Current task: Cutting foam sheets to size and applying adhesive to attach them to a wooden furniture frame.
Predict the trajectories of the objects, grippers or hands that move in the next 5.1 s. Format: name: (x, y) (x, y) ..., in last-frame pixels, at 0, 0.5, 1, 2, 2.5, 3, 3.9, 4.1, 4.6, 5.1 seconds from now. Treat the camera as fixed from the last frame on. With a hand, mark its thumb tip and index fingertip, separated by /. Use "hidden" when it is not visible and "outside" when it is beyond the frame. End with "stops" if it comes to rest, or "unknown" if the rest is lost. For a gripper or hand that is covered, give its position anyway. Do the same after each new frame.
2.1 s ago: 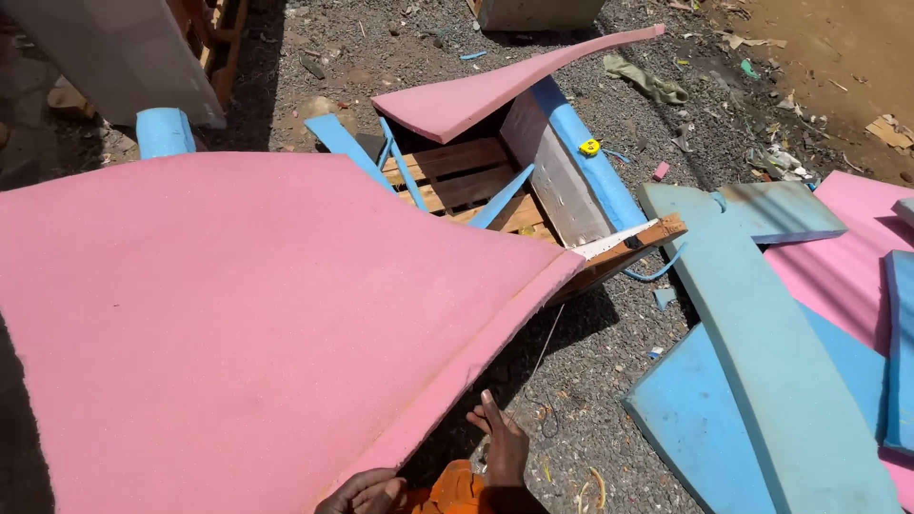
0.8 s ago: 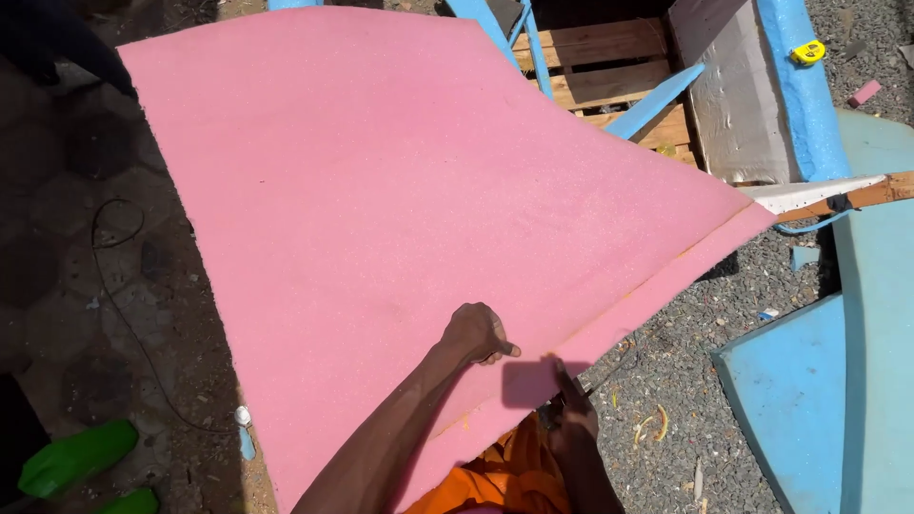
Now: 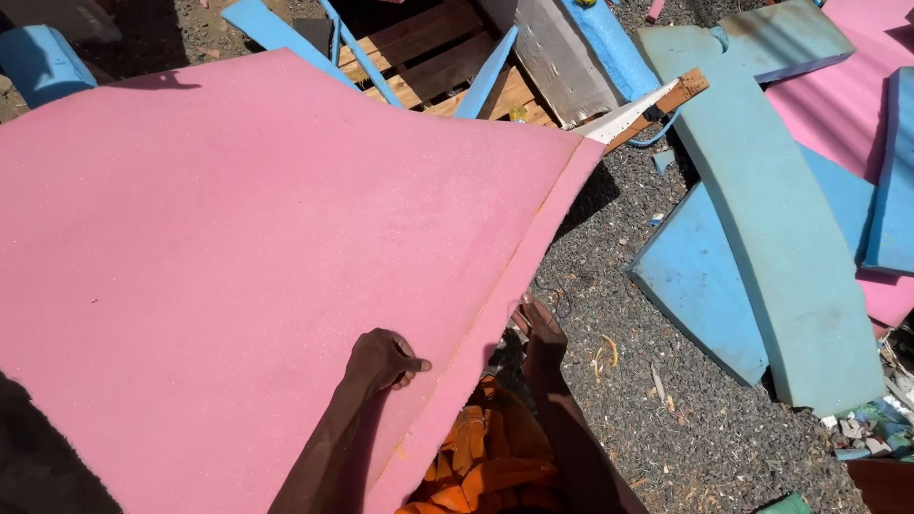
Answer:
large pink foam sheet with glued edge strip: (271, 257) (296, 224) (309, 217) (335, 261) (345, 258) (275, 337) (217, 380) (210, 386) (202, 472) (215, 478)
hacksaw blade: hidden hidden (590, 158) (593, 160) hidden hidden outside outside outside outside
left hand: (430, 368)/(416, 371) (456, 278)/(437, 296) (511, 220)/(493, 236) (529, 223)/(510, 240) (527, 205)/(517, 209) (421, 513)/outside (377, 447)/(384, 437) (387, 460)/(393, 443) outside outside
right hand: (520, 297)/(524, 301) (559, 229)/(564, 244) (543, 197)/(561, 215) (556, 188)/(569, 214) unknown

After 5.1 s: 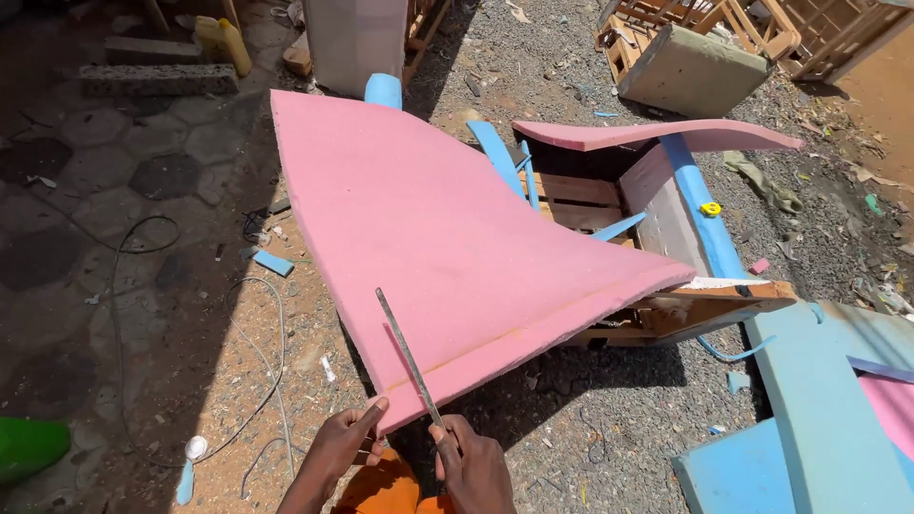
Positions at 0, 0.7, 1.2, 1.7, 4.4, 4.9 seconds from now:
hacksaw blade: (408, 357) (384, 371) (387, 399) (394, 416) outside outside
left hand: (387, 399)/(370, 433) (384, 417)/(381, 436) stops
right hand: (435, 428)/(432, 434) (419, 431)/(434, 440) (431, 442)/(425, 499) (420, 444)/(413, 503) outside outside

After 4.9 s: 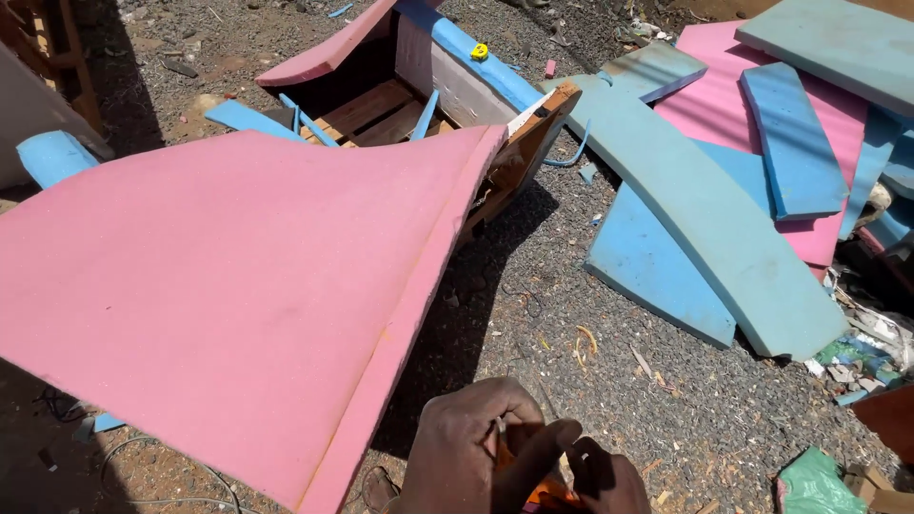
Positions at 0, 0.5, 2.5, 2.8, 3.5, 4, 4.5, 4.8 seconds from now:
hacksaw blade: (550, 407) (587, 262) hidden (563, 18) (455, 130) (352, 98) (412, 142) (420, 150)
tapered blue foam strip: (426, 116) (426, 116) (426, 116) (426, 116) (426, 116) (334, 85) (364, 130) (364, 130)
left hand: (548, 432)/(529, 443) (524, 316)/(524, 302) (525, 106)/(522, 121) (527, 102)/(525, 118) (511, 101)/(514, 112) (511, 108)/(517, 123) stops
right hand: (554, 476)/(569, 464) (627, 304)/(614, 316) unknown

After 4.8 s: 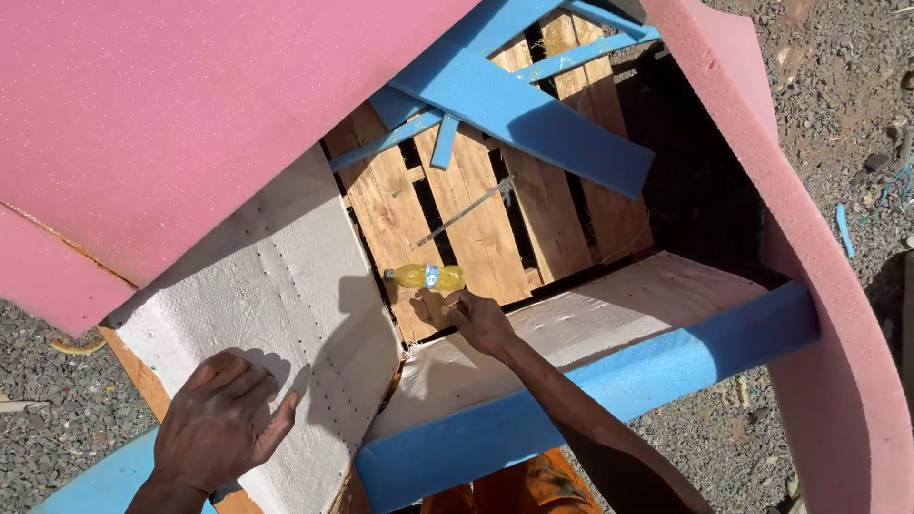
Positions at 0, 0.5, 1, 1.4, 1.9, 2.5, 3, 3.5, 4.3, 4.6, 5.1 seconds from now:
yellow tape measure: (575, 416) (574, 421) (493, 286) (471, 252) stops
plastic bottle of yellow glue: (427, 277) (427, 277) (427, 277) (427, 277) (443, 306) (561, 501) outside outside outside outside outside
left hand: (293, 395)/(273, 392) (289, 403)/(272, 397) (279, 411)/(261, 411) (271, 418)/(256, 409) unknown
right hand: (441, 309)/(452, 310) (547, 436)/(565, 382) (486, 294)/(495, 275) (440, 276)/(429, 256) (429, 326)/(451, 308) (502, 490)/(554, 436) outside outside outside outside outside

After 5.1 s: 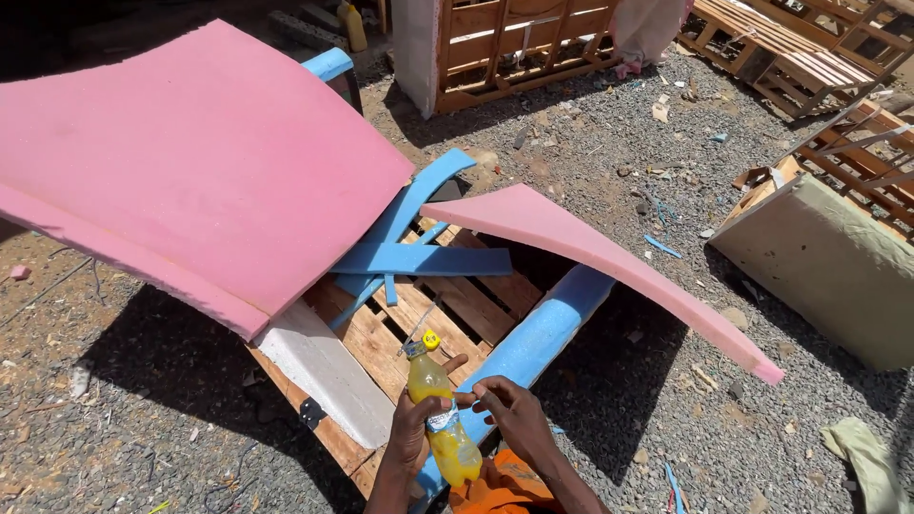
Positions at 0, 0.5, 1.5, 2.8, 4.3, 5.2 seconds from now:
curved pink foam sheet: (578, 240) (578, 240) (578, 240) (578, 240) (572, 246) (596, 246)
plastic bottle of yellow glue: (441, 417) (448, 441) (449, 455) (742, 314) (894, 210) hidden
left hand: (451, 401)/(460, 359) (465, 431)/(476, 387) (466, 443)/(467, 393) (534, 335)/(536, 356) (620, 255)/(629, 249) (715, 253)/(691, 264)
right hand: (474, 390)/(469, 394) (466, 415)/(462, 414) (490, 399)/(493, 413) (743, 313)/(778, 321) outside unknown

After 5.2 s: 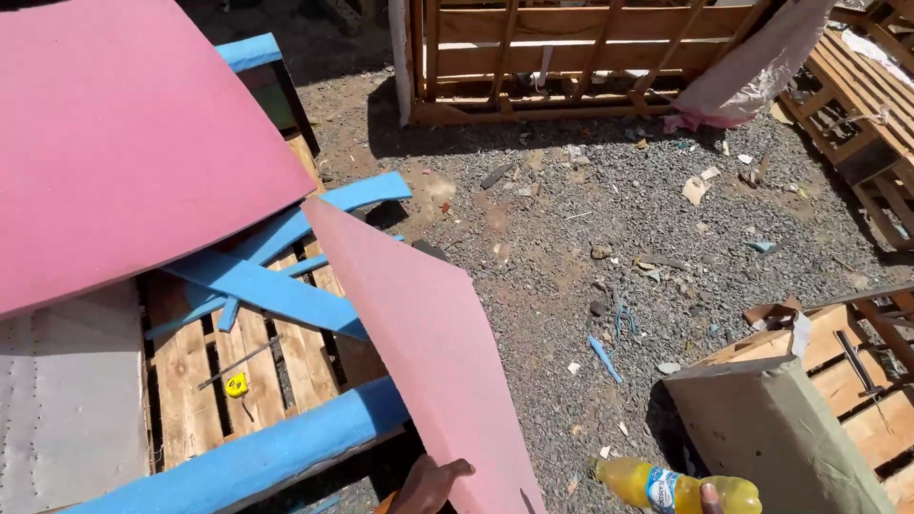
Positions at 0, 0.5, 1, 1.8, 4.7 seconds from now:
curved pink foam sheet: (428, 357) (472, 292) (370, 187) outside outside
plastic bottle of yellow glue: hidden hidden (631, 243) (401, 262) (300, 336)
left hand: (474, 460)/(456, 455) (548, 408)/(507, 422) (515, 306)/(494, 338) (78, 327)/(103, 328) (220, 448)/(228, 443)

